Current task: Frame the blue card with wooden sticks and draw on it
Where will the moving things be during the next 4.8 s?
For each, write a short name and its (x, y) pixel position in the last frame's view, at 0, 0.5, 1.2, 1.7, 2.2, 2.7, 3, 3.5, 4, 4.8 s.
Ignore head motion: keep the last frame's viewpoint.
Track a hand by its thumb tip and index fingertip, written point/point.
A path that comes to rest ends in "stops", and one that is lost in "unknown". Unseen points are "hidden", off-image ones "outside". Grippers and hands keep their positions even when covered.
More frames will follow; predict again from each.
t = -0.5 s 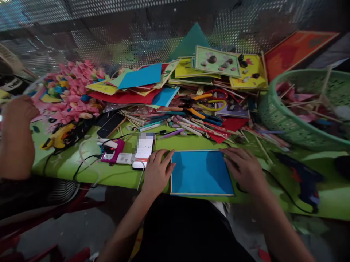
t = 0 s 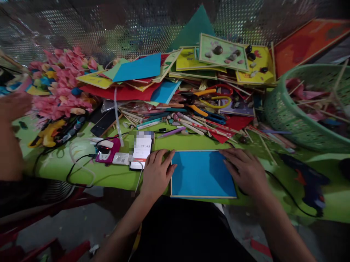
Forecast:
translucent hot glue stick: (117, 116) (117, 116) (117, 114) (192, 64) (219, 107) (193, 113) stops
left hand: (174, 163)/(175, 150) (164, 163)/(163, 148) (124, 115)/(125, 118) (200, 84)/(203, 70) (218, 108)/(224, 97) (189, 103)/(188, 104) (190, 97)/(186, 91) (191, 94)/(191, 92) (176, 167)/(180, 156) (184, 168)/(182, 153)

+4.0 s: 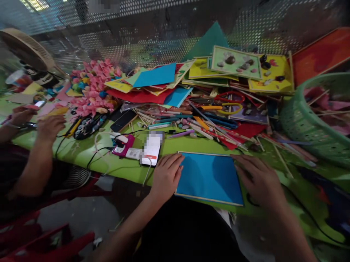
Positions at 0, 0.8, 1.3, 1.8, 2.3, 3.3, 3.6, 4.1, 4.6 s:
blue card with wooden stick frame: (209, 178) (209, 178) (209, 178) (199, 177) (201, 176) (203, 177) (202, 175) (198, 180) (195, 175)
left hand: (182, 165)/(187, 156) (190, 168)/(189, 154) (184, 169)/(186, 157) (180, 177)/(184, 169) (181, 177)/(183, 169) (180, 177)/(184, 171) (180, 177)/(184, 168) (177, 184)/(182, 179) (186, 201)/(193, 196)
right hand: (236, 166)/(231, 156) (230, 167)/(225, 156) (234, 165)/(228, 152) (195, 169)/(191, 156) (189, 166)/(186, 154) (183, 163)/(180, 153) (193, 172)/(189, 158) (217, 187)/(215, 171) (205, 168)/(202, 152)

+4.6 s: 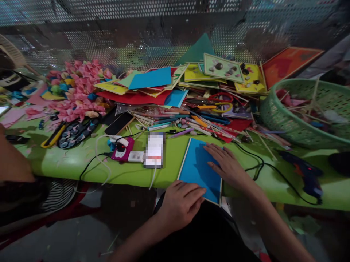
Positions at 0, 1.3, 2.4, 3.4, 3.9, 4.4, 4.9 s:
blue card with wooden stick frame: (201, 170) (208, 175) (207, 172) stops
thin wooden stick: hidden hidden hidden hidden (218, 130) (209, 130) (205, 140)
left hand: (200, 194)/(206, 188) (190, 162)/(190, 151) (191, 159)/(191, 146) (209, 140)/(211, 131) (206, 134)/(209, 128) (195, 121)/(197, 121) (187, 131)/(187, 133)
right hand: (209, 162)/(203, 148) (221, 164)/(215, 150) (245, 150)/(241, 138) (236, 129)/(235, 127) (233, 131)/(232, 134) (228, 136)/(227, 136) (224, 141)/(223, 141)

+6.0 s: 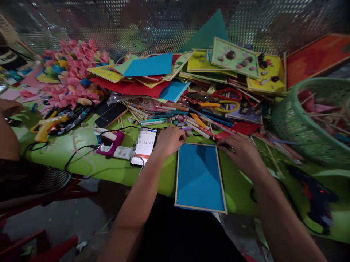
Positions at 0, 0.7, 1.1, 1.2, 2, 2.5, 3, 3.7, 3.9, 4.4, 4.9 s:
thin wooden stick: (201, 144) (201, 144) (214, 135) (214, 134) (211, 133) (211, 126) (210, 117) (207, 111) (213, 115) (210, 114) (211, 109)
orange-handled cutting pliers: (200, 111) (200, 111) (200, 111) (200, 111) (200, 111) (200, 111) (202, 105) (225, 106) (229, 112) (239, 116) (219, 125)
left hand: (183, 141)/(184, 142) (185, 140)/(185, 142) (213, 142)/(211, 142) (215, 143)/(214, 144) (210, 144)/(210, 145) (202, 130)/(204, 132) (202, 123)/(204, 127) (200, 118)/(202, 121) (207, 120)/(206, 126) (206, 119)/(206, 120) (203, 117)/(205, 121)
right hand: (219, 144)/(217, 146) (219, 144)/(218, 146) (221, 144)/(219, 145) (221, 145)/(219, 145) (222, 144)/(218, 143) (211, 108)/(206, 109) (197, 107)/(204, 106) (224, 113)/(230, 113) (220, 125)/(224, 125) (222, 130)/(214, 118) (207, 134)/(207, 123)

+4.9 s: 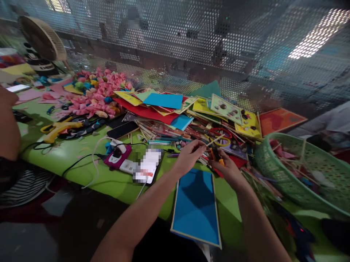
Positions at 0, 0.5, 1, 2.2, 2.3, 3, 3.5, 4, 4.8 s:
thin wooden stick: (213, 141) (214, 147) (215, 147) (202, 151) (197, 145) (195, 143) (205, 160) (198, 168) (202, 170)
orange-handled cutting pliers: (217, 154) (213, 156) (212, 156) (213, 155) (218, 151) (207, 140) stops
left hand: (207, 146)/(208, 149) (206, 151)/(206, 152) (205, 151)/(206, 152) (201, 149)/(202, 151) (199, 144)/(200, 148) (194, 144)/(196, 137) (202, 164)/(209, 158) (192, 160)/(193, 161) (189, 167)/(191, 168)
right hand: (208, 160)/(207, 152) (206, 163)/(204, 154) (206, 162)/(205, 158) (208, 157)/(210, 158) (212, 154)/(214, 154) (202, 138)/(203, 132) (209, 166)/(207, 167) (210, 170)/(208, 172) (216, 168)/(213, 170)

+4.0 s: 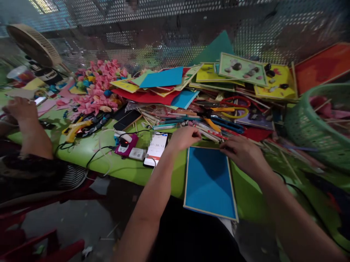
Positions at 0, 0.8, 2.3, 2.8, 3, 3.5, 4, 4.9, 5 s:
thin wooden stick: (208, 146) (213, 148) (190, 131) (197, 123) (202, 148) (203, 178) (202, 182) stops
dark blue hot glue gun: (334, 199) (334, 199) (334, 199) (334, 199) outside (324, 188) (228, 155) (215, 153) (214, 152)
left hand: (200, 139)/(201, 140) (198, 147)/(200, 147) (184, 132)/(184, 132) (185, 132)/(187, 132) (187, 152)/(190, 152) (187, 175)/(190, 177) stops
right hand: (222, 147)/(221, 149) (229, 144)/(226, 146) outside unknown

